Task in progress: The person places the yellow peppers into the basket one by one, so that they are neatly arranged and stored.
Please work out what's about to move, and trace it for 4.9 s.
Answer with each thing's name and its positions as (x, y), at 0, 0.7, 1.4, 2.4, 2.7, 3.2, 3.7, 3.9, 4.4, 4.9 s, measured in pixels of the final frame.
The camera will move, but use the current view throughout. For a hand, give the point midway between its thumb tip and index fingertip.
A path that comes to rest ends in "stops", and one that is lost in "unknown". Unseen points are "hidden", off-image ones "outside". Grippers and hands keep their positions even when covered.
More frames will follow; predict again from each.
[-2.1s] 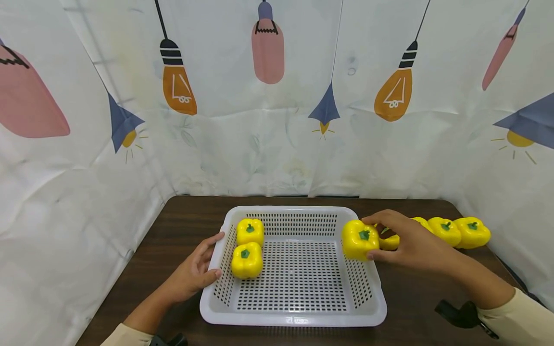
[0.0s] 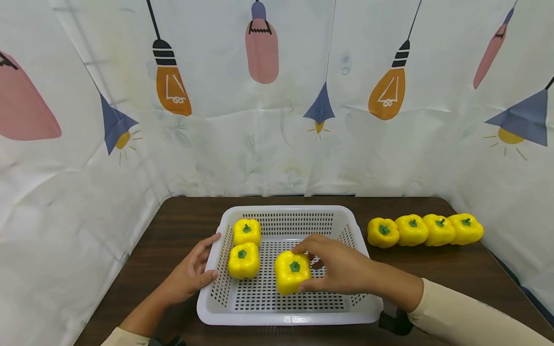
yellow bell pepper: (293, 272) (281, 284) (259, 290) (243, 291) stops
right hand: (287, 275) (275, 286) (251, 293) (236, 294) (233, 295) (231, 296) (230, 295) (232, 295) (256, 291) (290, 275)

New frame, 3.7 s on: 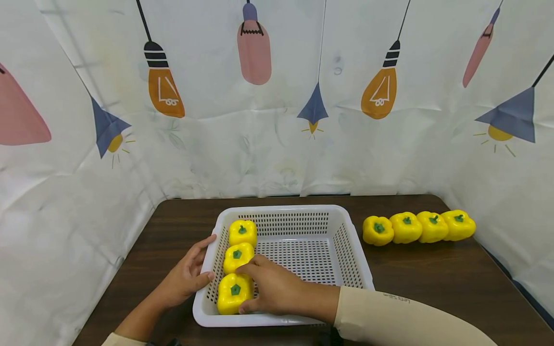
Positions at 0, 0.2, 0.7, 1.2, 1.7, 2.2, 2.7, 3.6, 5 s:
right hand: (227, 297) (228, 297) (252, 292) (287, 275) (332, 247) (366, 229) (398, 216) (431, 213) (458, 226)

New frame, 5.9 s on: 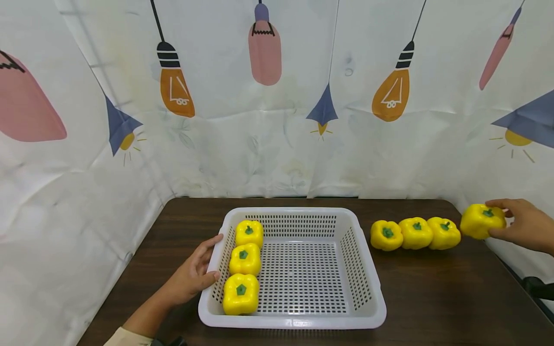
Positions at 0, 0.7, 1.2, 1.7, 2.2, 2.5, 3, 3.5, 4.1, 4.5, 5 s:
yellow bell pepper: (482, 221) (467, 212) (451, 205) (431, 203) (413, 200) (401, 200) (383, 200) (366, 202) (346, 205) (335, 208) (322, 211)
right hand: (489, 221) (468, 209) (453, 202) (431, 199) (413, 197) (401, 196) (381, 196) unknown

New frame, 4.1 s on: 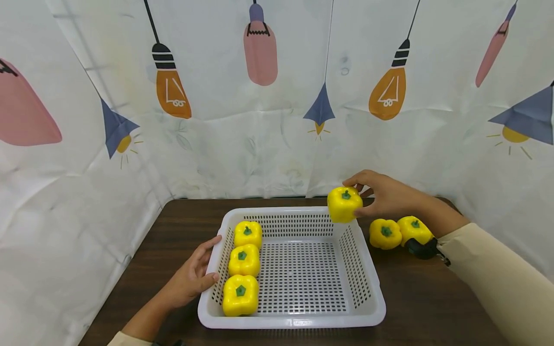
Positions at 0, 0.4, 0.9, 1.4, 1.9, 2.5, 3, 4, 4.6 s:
yellow bell pepper: (345, 204) (334, 208) (321, 210) (309, 215) (300, 219) (292, 223) (285, 227) (276, 234) (275, 237)
right hand: (344, 201) (332, 205) (318, 208) (305, 213) (295, 218) (287, 221) (280, 227) (270, 234) (269, 236)

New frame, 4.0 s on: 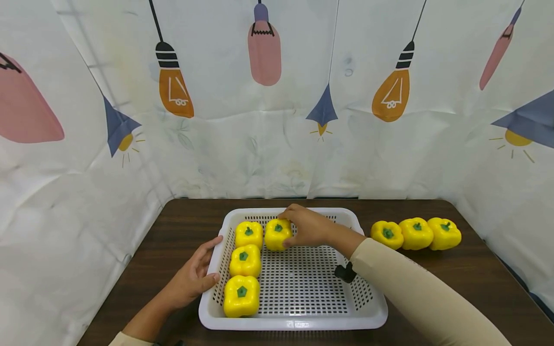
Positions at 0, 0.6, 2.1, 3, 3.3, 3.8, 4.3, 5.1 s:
right hand: (271, 235) (271, 237) (332, 218) (380, 216) (393, 219) (416, 222) (427, 226) (439, 230)

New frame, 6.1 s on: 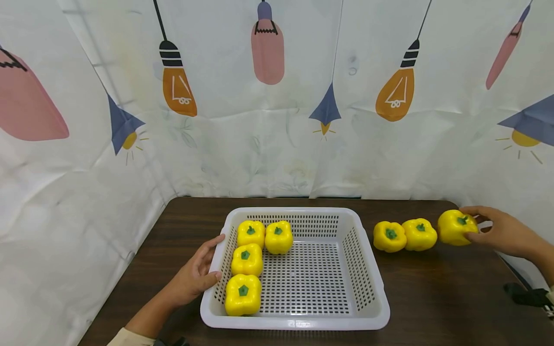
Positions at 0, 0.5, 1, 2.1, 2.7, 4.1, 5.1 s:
yellow bell pepper: (457, 228) (459, 218) (444, 214) (403, 213) (382, 216) (339, 226) (310, 235)
right hand: (458, 225) (459, 216) (447, 211) (406, 211) (383, 215) (336, 227) (306, 235)

